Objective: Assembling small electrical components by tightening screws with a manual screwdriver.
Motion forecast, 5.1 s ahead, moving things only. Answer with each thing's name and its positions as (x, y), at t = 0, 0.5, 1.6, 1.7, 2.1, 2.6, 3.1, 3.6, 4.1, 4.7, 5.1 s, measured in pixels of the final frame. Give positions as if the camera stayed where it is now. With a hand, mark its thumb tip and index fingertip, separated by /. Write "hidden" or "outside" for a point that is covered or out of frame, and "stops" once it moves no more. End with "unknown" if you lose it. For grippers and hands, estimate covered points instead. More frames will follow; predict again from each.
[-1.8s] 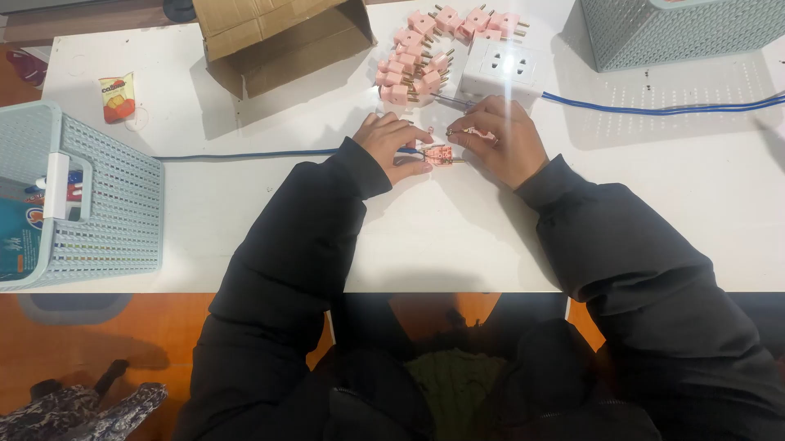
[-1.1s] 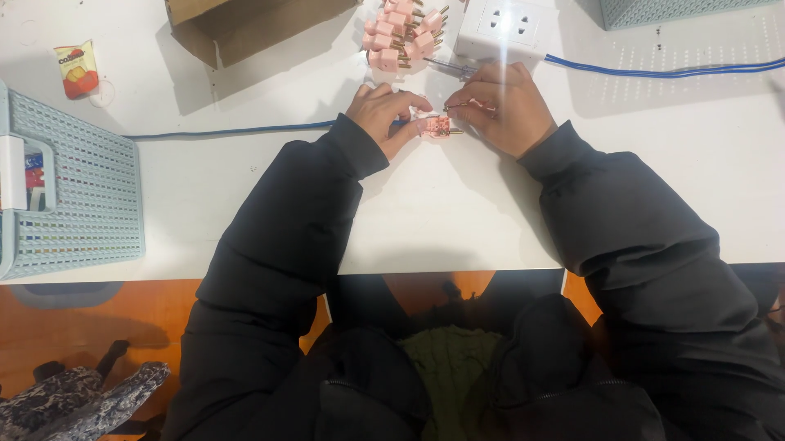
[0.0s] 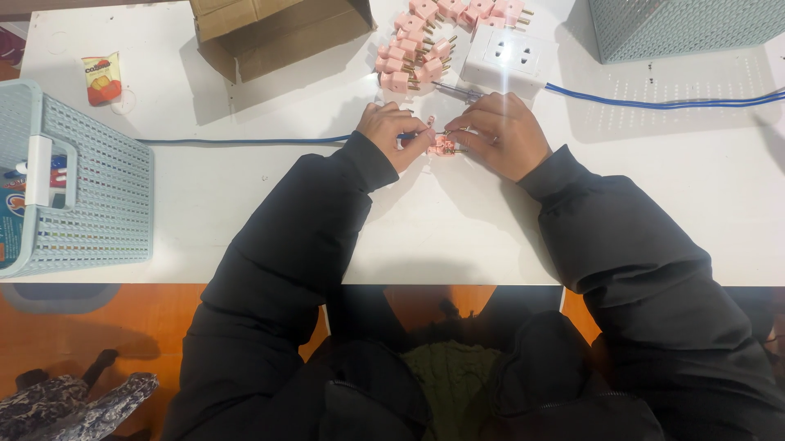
left hand: (432, 134)/(425, 143) (432, 136)/(425, 147) (434, 137)/(425, 150) (435, 135)/(425, 149) (436, 135)/(429, 148) (436, 135)/(433, 142) (438, 161)/(439, 112) (438, 158)/(441, 114) (441, 158)/(443, 118) (437, 161)/(441, 117) (432, 157)/(441, 116)

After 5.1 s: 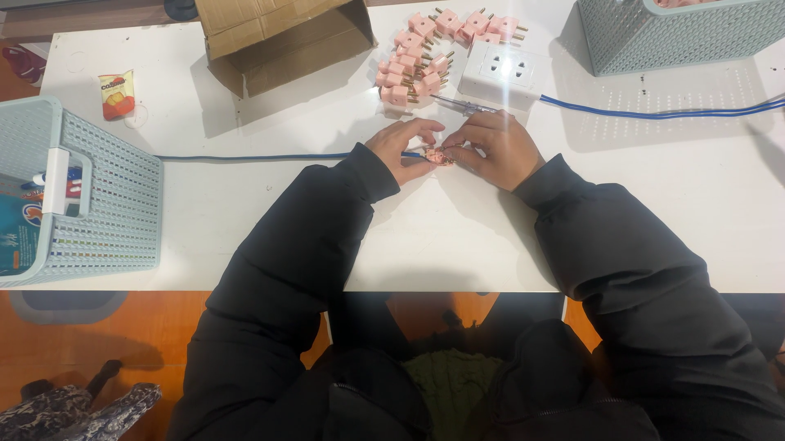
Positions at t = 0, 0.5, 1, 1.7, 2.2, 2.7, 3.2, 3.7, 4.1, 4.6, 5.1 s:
left hand: (431, 166)/(440, 127) (430, 164)/(441, 131) (432, 161)/(441, 128) (435, 158)/(440, 127) (434, 164)/(441, 130) (435, 164)/(443, 131) (437, 161)/(441, 140) (436, 166)/(446, 133) (435, 159)/(442, 137) (437, 155)/(433, 148) (440, 155)/(437, 145)

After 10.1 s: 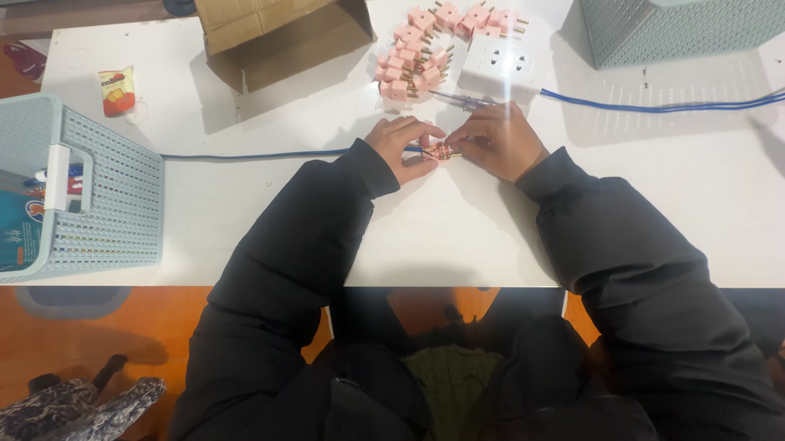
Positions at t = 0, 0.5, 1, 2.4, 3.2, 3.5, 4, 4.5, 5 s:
left hand: (435, 164)/(444, 138) (426, 158)/(430, 149) (427, 154)/(429, 150) (427, 159)/(435, 146) (427, 157)/(438, 140) stops

